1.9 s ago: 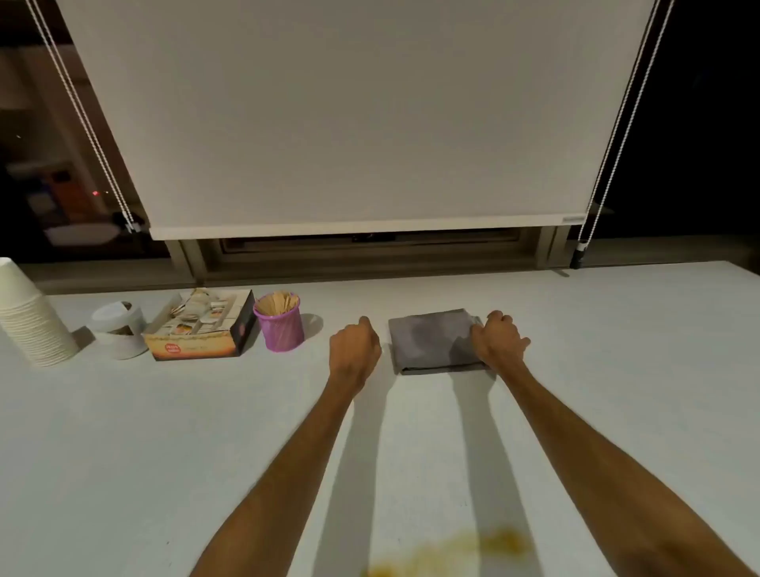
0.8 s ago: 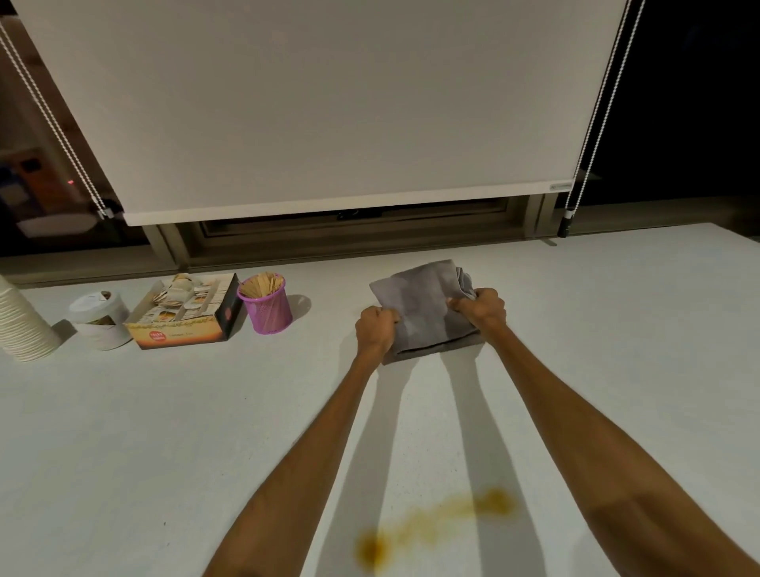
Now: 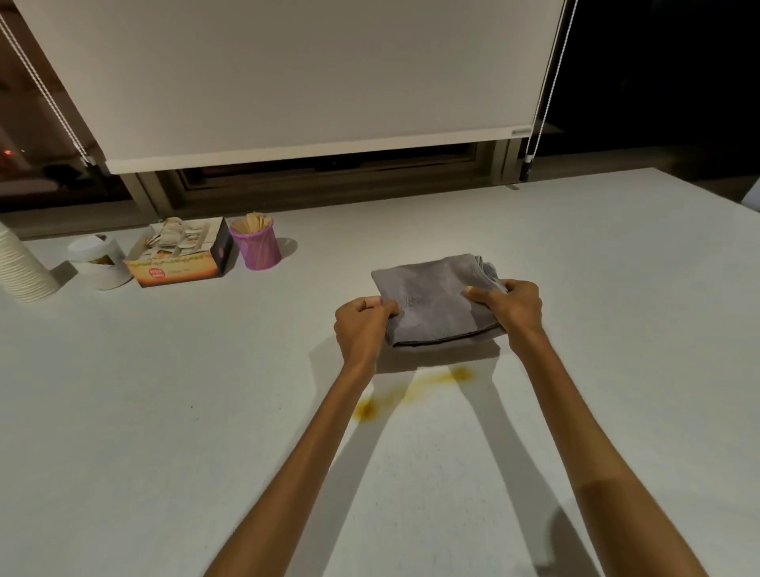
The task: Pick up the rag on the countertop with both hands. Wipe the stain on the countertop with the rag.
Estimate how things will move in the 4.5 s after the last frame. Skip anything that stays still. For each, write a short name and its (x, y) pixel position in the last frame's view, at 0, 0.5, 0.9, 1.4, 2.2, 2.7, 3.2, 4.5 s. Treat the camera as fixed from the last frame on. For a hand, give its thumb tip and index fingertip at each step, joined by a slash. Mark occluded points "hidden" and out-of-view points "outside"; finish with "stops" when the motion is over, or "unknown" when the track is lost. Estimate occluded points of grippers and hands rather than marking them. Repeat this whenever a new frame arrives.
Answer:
folded gray rag: (438, 300) (440, 362) (441, 367) (441, 364) (404, 349) (410, 433) (399, 373) (408, 399)
left hand: (398, 310)/(395, 315) (401, 365)/(384, 357) (344, 352)/(344, 347) (294, 391)/(280, 367) (287, 399)/(278, 369) stops
right hand: (466, 289)/(482, 297) (470, 346)/(486, 346) (425, 340)/(438, 319) (384, 375)/(408, 329) (345, 358)/(366, 316) (342, 450)/(365, 391) (339, 383)/(358, 339) (346, 412)/(360, 364)

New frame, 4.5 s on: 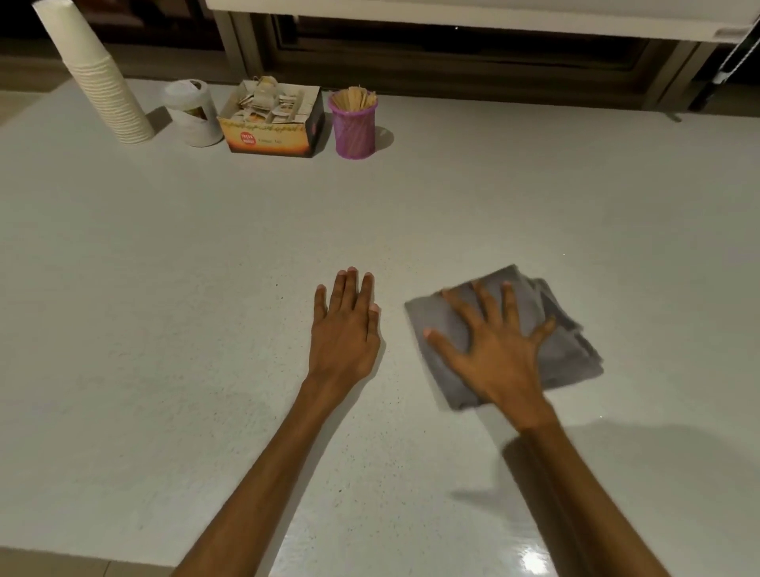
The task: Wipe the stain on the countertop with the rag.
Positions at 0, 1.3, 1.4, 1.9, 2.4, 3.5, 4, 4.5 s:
folded gray rag: (500, 337) (527, 393) (551, 331) (492, 301) (509, 376) (491, 335) (482, 278) (484, 280)
right hand: (432, 331)/(452, 287) (470, 383)/(483, 342) (497, 316)/(510, 290) (436, 297)/(446, 265) (444, 356)/(459, 315) (427, 342)/(450, 292) (422, 264)/(451, 233) (483, 277)/(486, 271)

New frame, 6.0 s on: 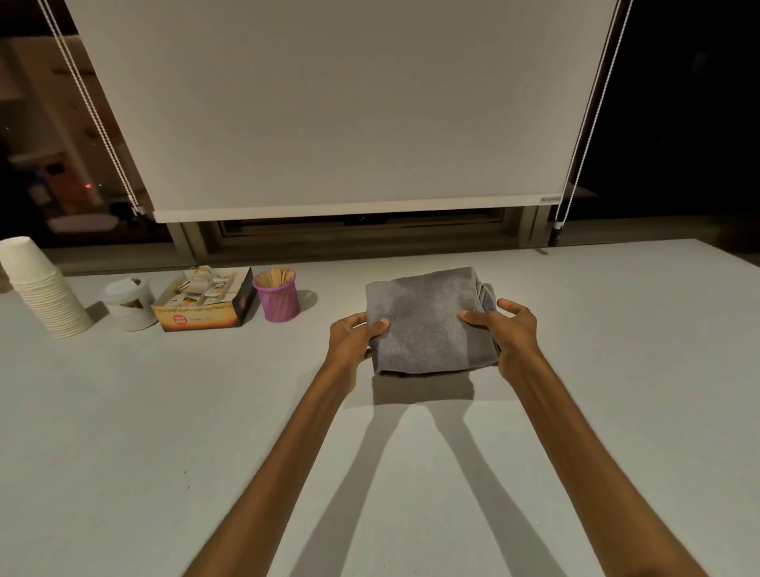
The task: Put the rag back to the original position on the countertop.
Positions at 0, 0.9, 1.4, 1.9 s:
left hand: (388, 322)/(383, 318) (402, 301)/(391, 303) (399, 309)/(396, 298) (399, 309)/(394, 298)
right hand: (460, 312)/(496, 302) (450, 300)/(474, 292) (441, 301)/(440, 295) (438, 303)/(440, 296)

